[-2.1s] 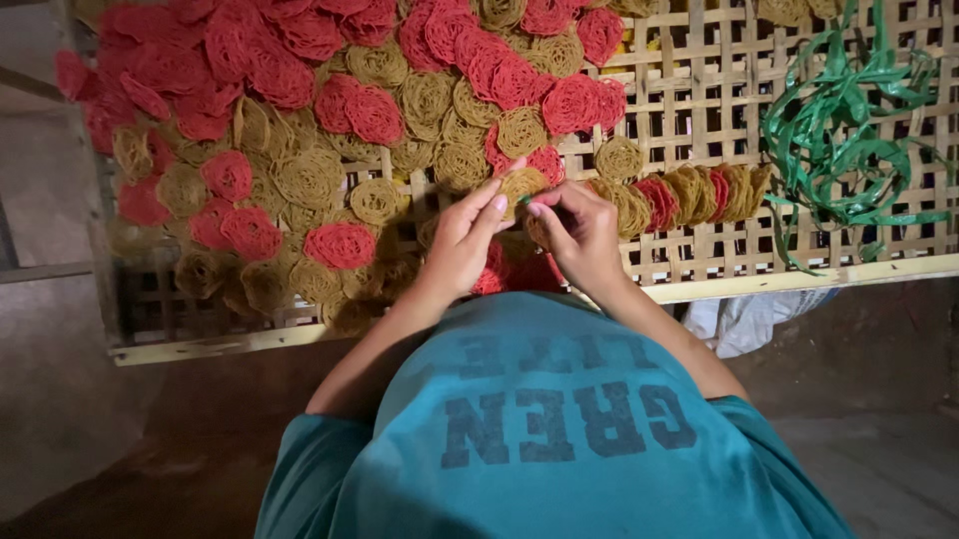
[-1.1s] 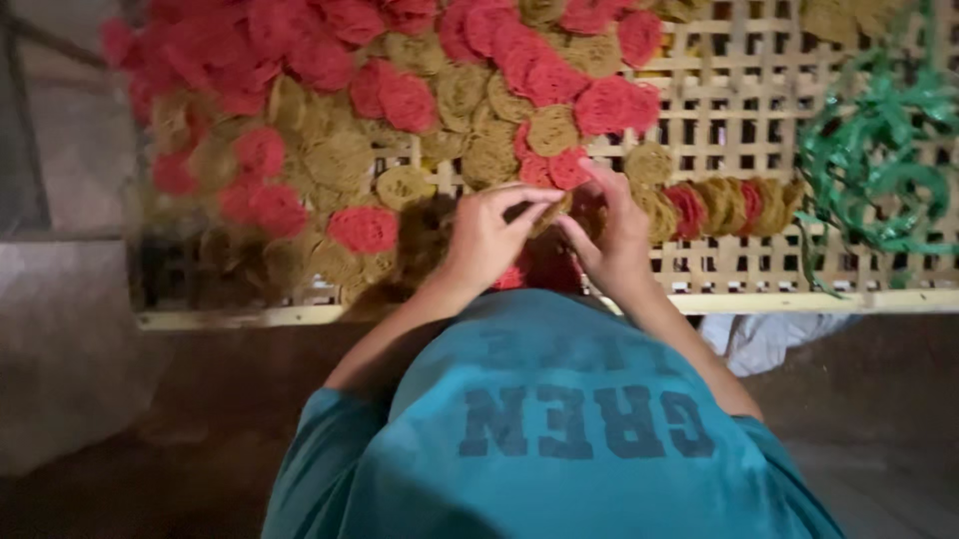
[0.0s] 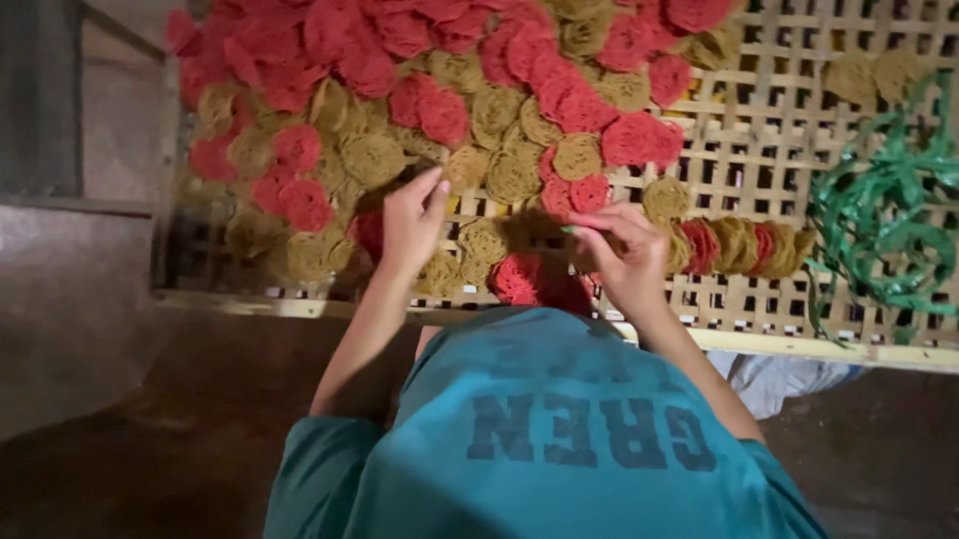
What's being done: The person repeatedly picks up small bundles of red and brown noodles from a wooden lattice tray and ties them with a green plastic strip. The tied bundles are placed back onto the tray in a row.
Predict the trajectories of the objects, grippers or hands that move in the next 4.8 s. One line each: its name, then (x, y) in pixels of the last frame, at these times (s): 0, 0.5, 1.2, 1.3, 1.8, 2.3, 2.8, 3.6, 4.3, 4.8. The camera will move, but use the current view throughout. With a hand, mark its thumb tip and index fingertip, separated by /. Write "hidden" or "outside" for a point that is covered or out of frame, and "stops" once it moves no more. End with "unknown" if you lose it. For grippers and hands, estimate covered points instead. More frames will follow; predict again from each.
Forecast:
row of noodle bundles strung on a green strip: (712, 246) (715, 233) (714, 236) (715, 236) (719, 229) (715, 232) (708, 234) (693, 239) (701, 240) (709, 234)
brown noodle bundle: (463, 169) (549, 201) (561, 207) (567, 210) (598, 221) (593, 231) (587, 238) (594, 239) (593, 241) hidden
brown noodle bundle: (372, 157) (372, 157) (372, 157) (372, 157) (372, 157) (372, 157) (372, 157) (372, 157) (392, 93) (543, 183)
left hand: (447, 179)/(442, 161) (530, 217)/(527, 197) (549, 221)/(549, 193) (553, 229)/(562, 198) (583, 212)/(592, 202) (577, 235)/(573, 220) (565, 242)/(577, 223) (509, 161)/(516, 140) (364, 99)/(371, 98) (518, 185)/(518, 186)
right hand: (582, 229)/(578, 217) (572, 223)/(577, 219) (570, 229)/(578, 223) (572, 227)/(581, 221) (605, 222)/(617, 204) (601, 229)/(606, 214) (593, 237)/(607, 219) (626, 224)/(614, 227) (617, 225)/(609, 225) (578, 216)/(587, 215)

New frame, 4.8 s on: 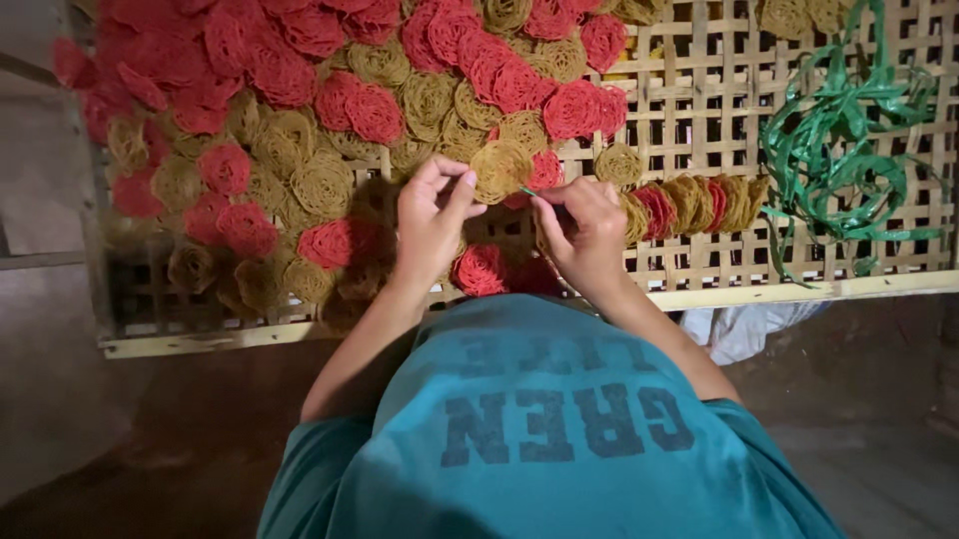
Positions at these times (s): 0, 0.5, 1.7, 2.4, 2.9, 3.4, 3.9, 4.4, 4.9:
brown noodle bundle: (501, 169) (526, 181) (542, 206) (543, 230) (547, 216) (554, 224) hidden hidden hidden
red noodle bundle: (375, 114) (375, 114) (375, 114) (375, 114) (375, 114) (409, 116) (517, 182) (527, 185) (524, 184)
left hand: (473, 176)/(473, 176) (504, 198)/(498, 197) (514, 208)/(524, 194) (526, 208)/(531, 203) (467, 130)/(469, 114) (408, 114)/(405, 86) (494, 182)/(507, 160) (512, 193)/(521, 167) (518, 198)/(517, 167)
right hand: (537, 201)/(545, 200) (540, 194)/(551, 196) (543, 208)/(553, 203) (561, 225)/(556, 205) (575, 201)/(564, 199) (568, 206)/(565, 201) (541, 201)/(549, 198) (540, 204)/(547, 197) (541, 207)/(539, 185)

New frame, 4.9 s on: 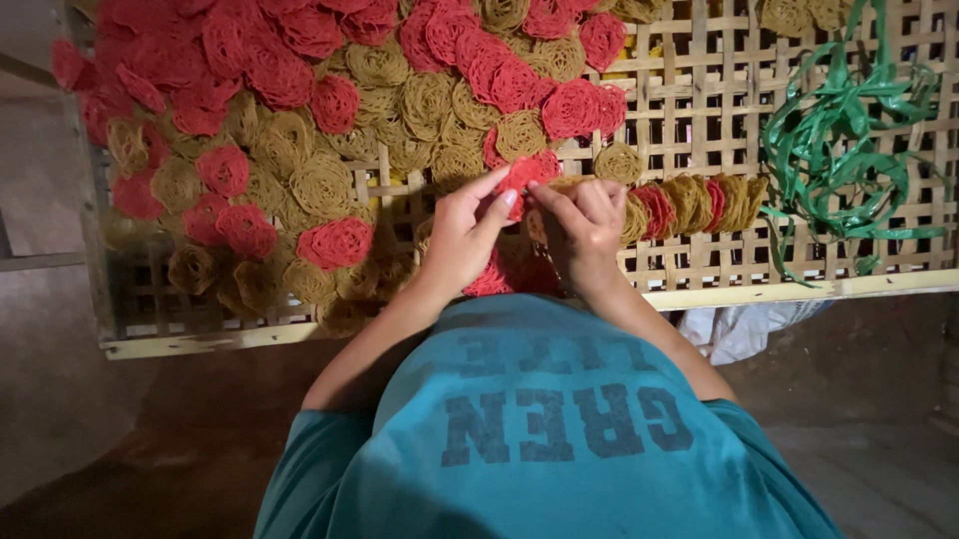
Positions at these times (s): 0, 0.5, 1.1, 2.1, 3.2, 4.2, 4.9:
red noodle bundle: (518, 183) (509, 183) (505, 180) (500, 184) (498, 185) (498, 193) (515, 202)
left hand: (512, 196)/(511, 165) (504, 189)/(501, 162) (494, 188)/(493, 165) (490, 191)/(490, 166) (491, 195)/(492, 168) (480, 230)/(495, 188) (502, 208)/(497, 202)
right hand: (535, 205)/(533, 184) (534, 204)/(524, 157) (533, 203)/(529, 189) (520, 211)/(519, 196) (519, 196)/(523, 191) (517, 199)/(521, 175) (543, 214)/(531, 199)

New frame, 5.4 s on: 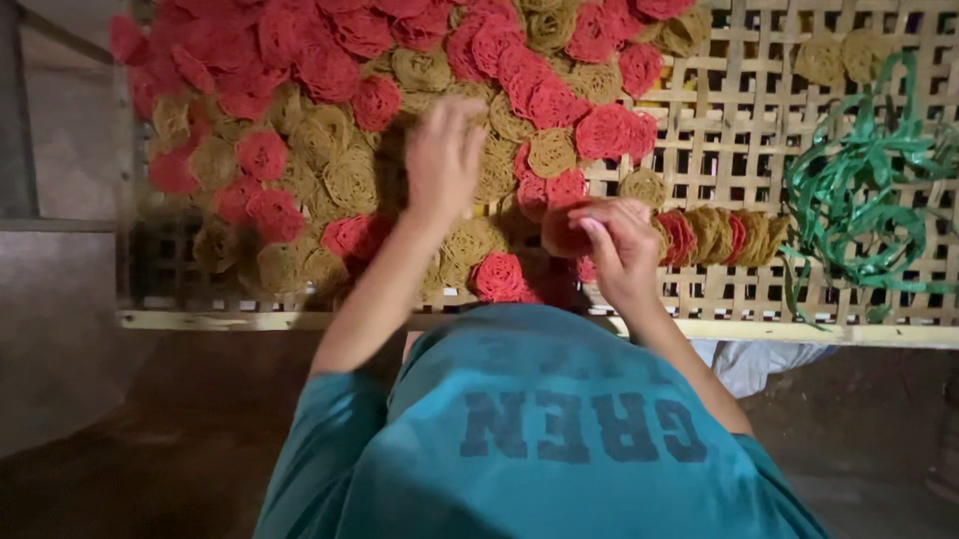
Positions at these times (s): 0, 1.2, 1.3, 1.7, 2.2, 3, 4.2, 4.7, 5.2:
row of noodle bundles strung on a green strip: (685, 237) (688, 239) (689, 236) (685, 233) (699, 239) (700, 235) (671, 232) (731, 199) (722, 251)
small red noodle bundle: hidden (480, 185) (455, 187) stops
red noodle bundle: hidden hidden hidden (492, 94) (533, 181) (540, 199) (590, 238) (862, 172) (658, 252)
left hand: (482, 126)/(483, 107) (464, 127)/(473, 104) (464, 80)/(466, 40) (466, 96)/(465, 75) (514, 183)/(511, 164) (517, 212)/(532, 186) (573, 230)/(577, 226) (864, 118)/(880, 123) (602, 231)/(605, 235)
right hand: (584, 219)/(577, 218) (570, 206)/(570, 202) (569, 206)/(569, 200) (568, 197)/(573, 198) (554, 201)/(564, 200) (548, 210)/(558, 207) (781, 251)/(805, 215) (748, 242)/(738, 258) (828, 244)/(818, 252)

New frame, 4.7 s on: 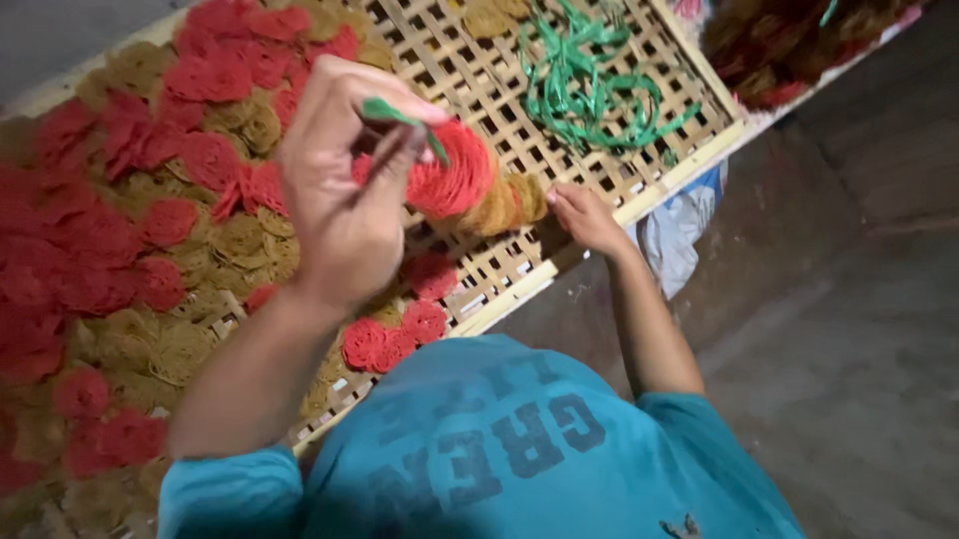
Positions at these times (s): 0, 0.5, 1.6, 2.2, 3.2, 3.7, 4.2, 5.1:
row of noodle bundles strung on a green strip: (477, 190) (513, 225) (504, 227) (512, 226) (531, 211) (532, 205) (531, 205) (521, 211)
red noodle bundle: (447, 168) (439, 270) (420, 270) (433, 268) (461, 241) (459, 240) (457, 239) hidden
left hand: (416, 131)/(423, 131) (380, 283)/(386, 284) (344, 326)/(353, 330) (339, 272)/(326, 236) (371, 292)/(345, 228) (382, 289)/(356, 225) (386, 287)/(357, 224) (382, 291)/(344, 232)
right hand: (549, 195)/(553, 211) (601, 164)/(601, 172) (353, 333)/(345, 317) (426, 224)/(429, 226) (406, 281)/(406, 272) (407, 281)/(406, 271) (408, 281)/(409, 270) (399, 281)/(395, 270)

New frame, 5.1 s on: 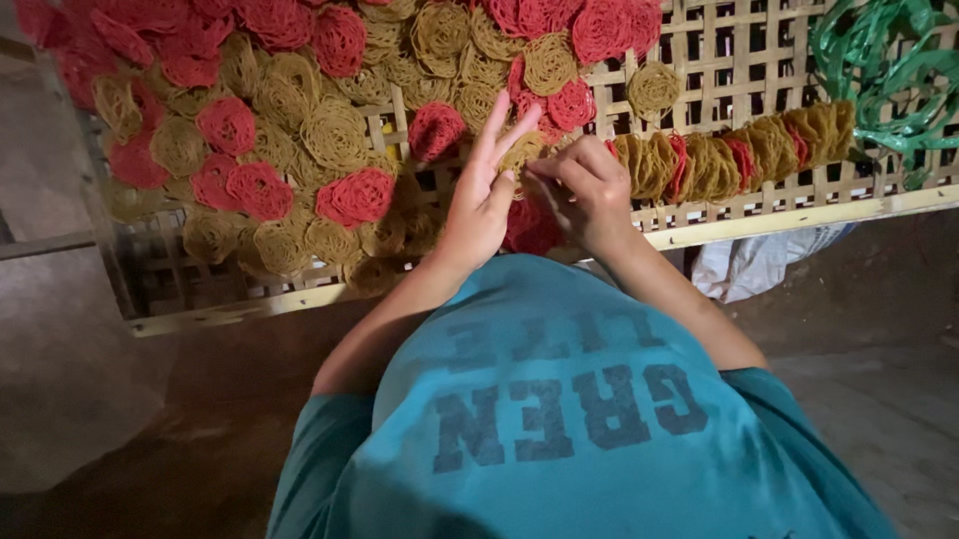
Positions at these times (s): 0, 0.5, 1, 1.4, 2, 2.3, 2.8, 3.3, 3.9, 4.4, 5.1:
row of noodle bundles strung on a green strip: (722, 159) (719, 161) (707, 171) (697, 176) (686, 184) (686, 184) (696, 183) (701, 173) stops
brown noodle bundle: (520, 154) (518, 153) (525, 168) (522, 187) (552, 191) (573, 184) hidden hidden hidden hidden hidden
brown noodle bundle: hidden hidden hidden hidden hidden hidden (487, 157) (505, 154) (511, 155) (527, 165) (548, 160)
left hand: (507, 180)/(500, 93) (507, 180)/(498, 94) (513, 186)/(512, 123) (506, 180)/(507, 171) (540, 140)/(536, 135) (483, 167)/(492, 133) (460, 158)/(472, 150) (490, 177)/(490, 152) (499, 181)/(500, 151) (506, 165)/(515, 153) (534, 179)/(534, 163)
right hand: (531, 177)/(536, 163) (529, 182)/(527, 168) (537, 186)/(535, 169) (539, 186)/(541, 174) (570, 176)/(559, 145) (588, 137)/(575, 147) (527, 172)/(528, 163) (520, 166)/(522, 161) (520, 169)/(529, 165) (537, 166)/(546, 158) (569, 174)/(565, 161)

